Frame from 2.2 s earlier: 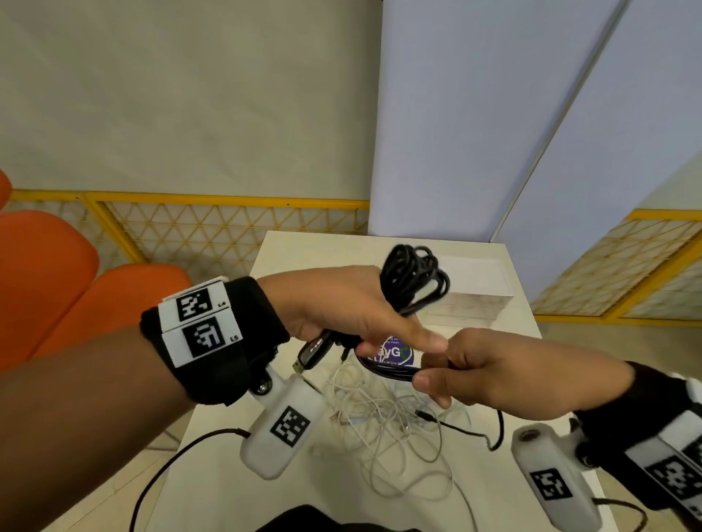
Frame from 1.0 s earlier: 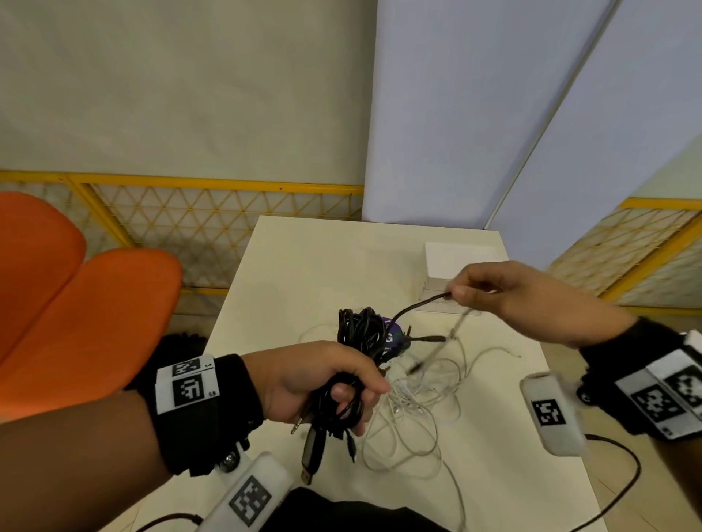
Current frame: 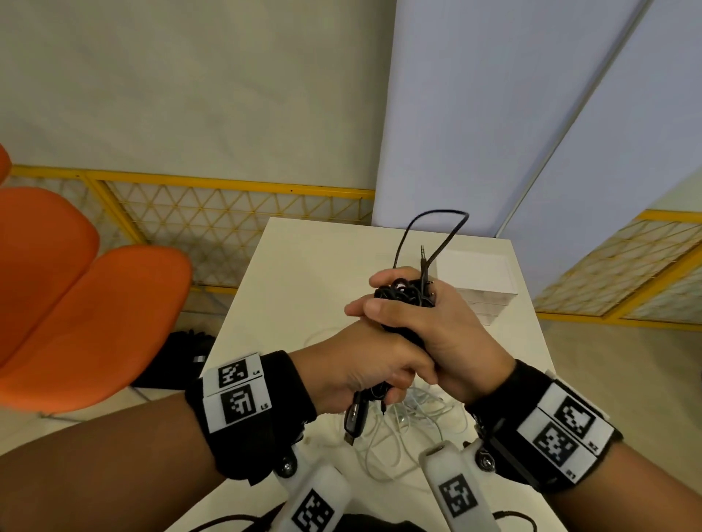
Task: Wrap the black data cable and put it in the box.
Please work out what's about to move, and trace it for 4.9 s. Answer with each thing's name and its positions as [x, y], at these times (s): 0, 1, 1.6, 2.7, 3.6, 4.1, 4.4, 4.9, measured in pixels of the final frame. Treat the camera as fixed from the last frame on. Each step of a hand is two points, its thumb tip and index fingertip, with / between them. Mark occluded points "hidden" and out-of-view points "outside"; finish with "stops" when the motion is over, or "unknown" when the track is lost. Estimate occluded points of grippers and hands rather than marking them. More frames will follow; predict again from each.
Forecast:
black data cable bundle: [395, 335] [414, 333] [404, 320] [373, 298] [385, 289] [383, 281] [398, 280] [407, 283]
left hand: [425, 377]/[424, 366] [443, 390]/[417, 384] [423, 365]/[427, 351] [422, 313]/[377, 316] [428, 299]/[392, 308] [423, 297]/[404, 298] [445, 311]/[432, 316] [451, 334]/[424, 323]
right hand: [364, 310]/[368, 288] [372, 262]/[426, 290] [376, 247]/[421, 283] [463, 256]/[467, 246] [427, 267]/[433, 285] [428, 275]/[439, 278] [435, 289]/[451, 291] [426, 299]/[449, 303]

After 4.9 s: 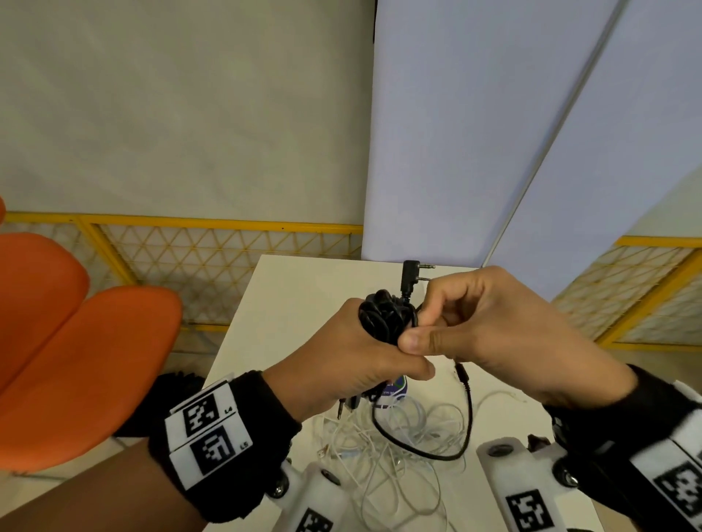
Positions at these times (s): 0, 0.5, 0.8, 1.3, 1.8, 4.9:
black data cable bundle: [386, 327] [371, 303] [411, 301] [414, 300] [416, 330] [383, 317]
left hand: [432, 375]/[406, 365] [423, 309]/[400, 336] [433, 296]/[432, 306] [427, 348]/[441, 318] [424, 376]/[403, 351] [423, 351]/[419, 323]
right hand: [402, 344]/[426, 346] [386, 320]/[388, 301] [346, 308]/[357, 291] [371, 283]/[385, 288] [386, 269]/[408, 290] [334, 290]/[353, 310]

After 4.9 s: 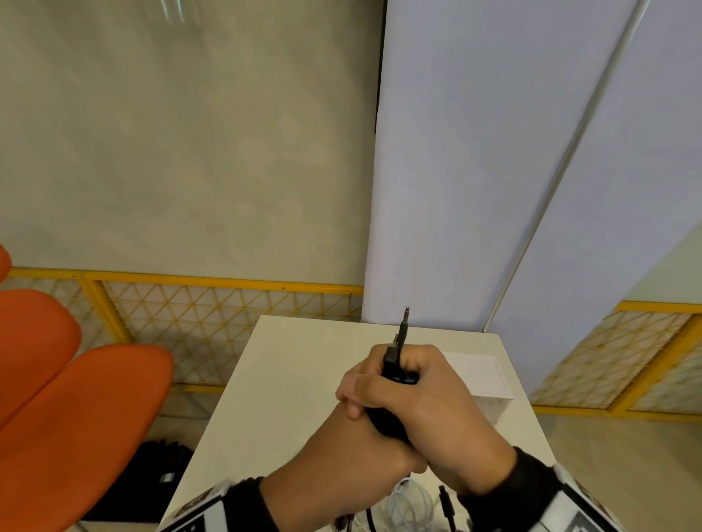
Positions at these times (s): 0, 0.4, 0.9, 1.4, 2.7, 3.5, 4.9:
black data cable bundle: [389, 411] [382, 412] [342, 395] [334, 407] [388, 457] [412, 426] [423, 439]
left hand: [431, 448]/[426, 415] [413, 453]/[419, 438] [400, 381]/[383, 383] [374, 340]/[362, 363] [433, 523]/[397, 493] [455, 448]/[458, 469] [451, 505]/[439, 517]
right hand: [340, 386]/[360, 409] [343, 382]/[353, 399] [357, 442]/[368, 372] [400, 471]/[403, 476] [448, 414]/[461, 424] [392, 426]/[384, 425] [364, 375]/[412, 410]

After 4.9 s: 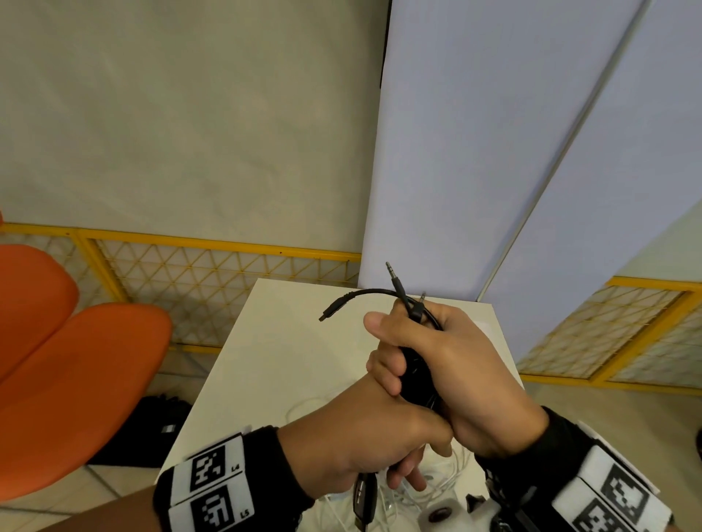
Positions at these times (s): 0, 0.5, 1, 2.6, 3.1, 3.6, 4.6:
black data cable bundle: [417, 384] [412, 361] [389, 357] [379, 354] [408, 345] [430, 364] [383, 416]
left hand: [439, 445]/[428, 454] [438, 394]/[439, 402] [441, 381]/[393, 362] [427, 395]/[411, 389] [429, 363]/[426, 382] [443, 417]/[448, 373] [425, 464]/[386, 460]
right hand: [363, 322]/[408, 356] [410, 289]/[402, 316] [436, 304]/[409, 284] [406, 329]/[396, 352] [361, 369]/[375, 314] [389, 351]/[378, 346] [434, 320]/[435, 346]

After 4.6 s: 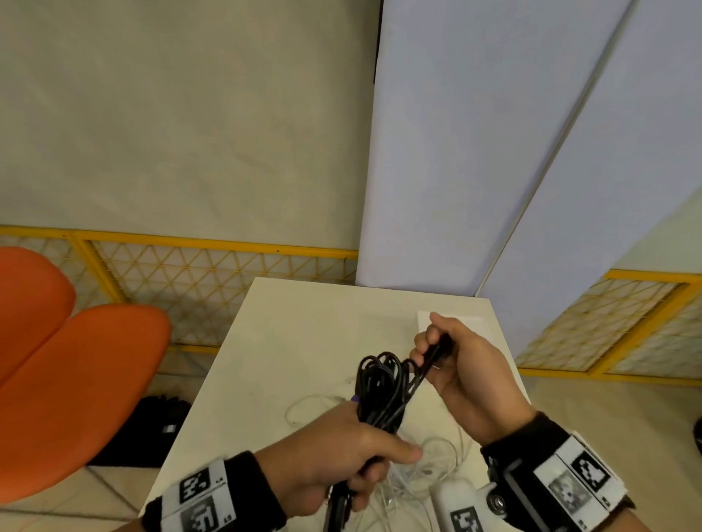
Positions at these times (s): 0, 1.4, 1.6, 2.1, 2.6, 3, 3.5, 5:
black data cable bundle: [378, 411] [374, 367] [366, 359] [340, 373] [343, 384] [358, 403] [426, 397] [389, 406]
left hand: [421, 457]/[381, 454] [402, 421]/[382, 428] [384, 401]/[382, 410] [364, 429]/[368, 413] [354, 447]/[341, 386] [389, 424]/[405, 391] [447, 357]/[465, 373] [417, 403]/[408, 411]
right hand: [429, 315]/[430, 340] [398, 297]/[420, 345] [345, 324]/[370, 333] [306, 388]/[327, 394] [306, 374]/[315, 371] [344, 407]/[353, 388] [430, 428]/[418, 376] [458, 392]/[462, 379]

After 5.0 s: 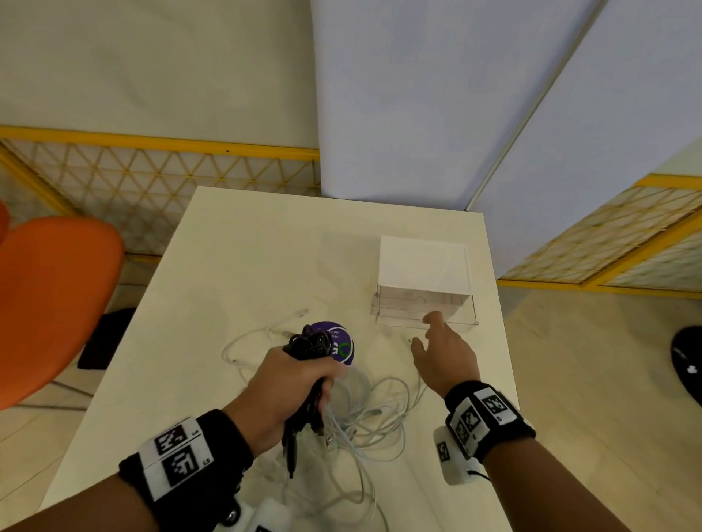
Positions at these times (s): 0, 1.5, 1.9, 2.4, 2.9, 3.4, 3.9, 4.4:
black data cable bundle: [305, 378] [394, 337] [396, 330] [429, 295] [404, 295] [408, 301] [404, 307] [410, 313]
clear plastic drawer of white box: [426, 310] [440, 320] [440, 320] [440, 320] [400, 311] [401, 312] [404, 314] [415, 310]
left hand: [346, 371]/[327, 387] [427, 342]/[424, 303] [427, 329]/[431, 320] [374, 315]/[364, 306] [391, 328]/[388, 325] [388, 326]/[390, 326] [397, 297]/[394, 320] [388, 291]/[390, 321]
right hand: [417, 337]/[425, 321] [375, 367]/[361, 360] [378, 354]/[368, 327] [435, 310]/[439, 300] [417, 313]/[414, 300] [415, 317]/[425, 311] [412, 323]/[426, 308] [416, 338]/[432, 307]

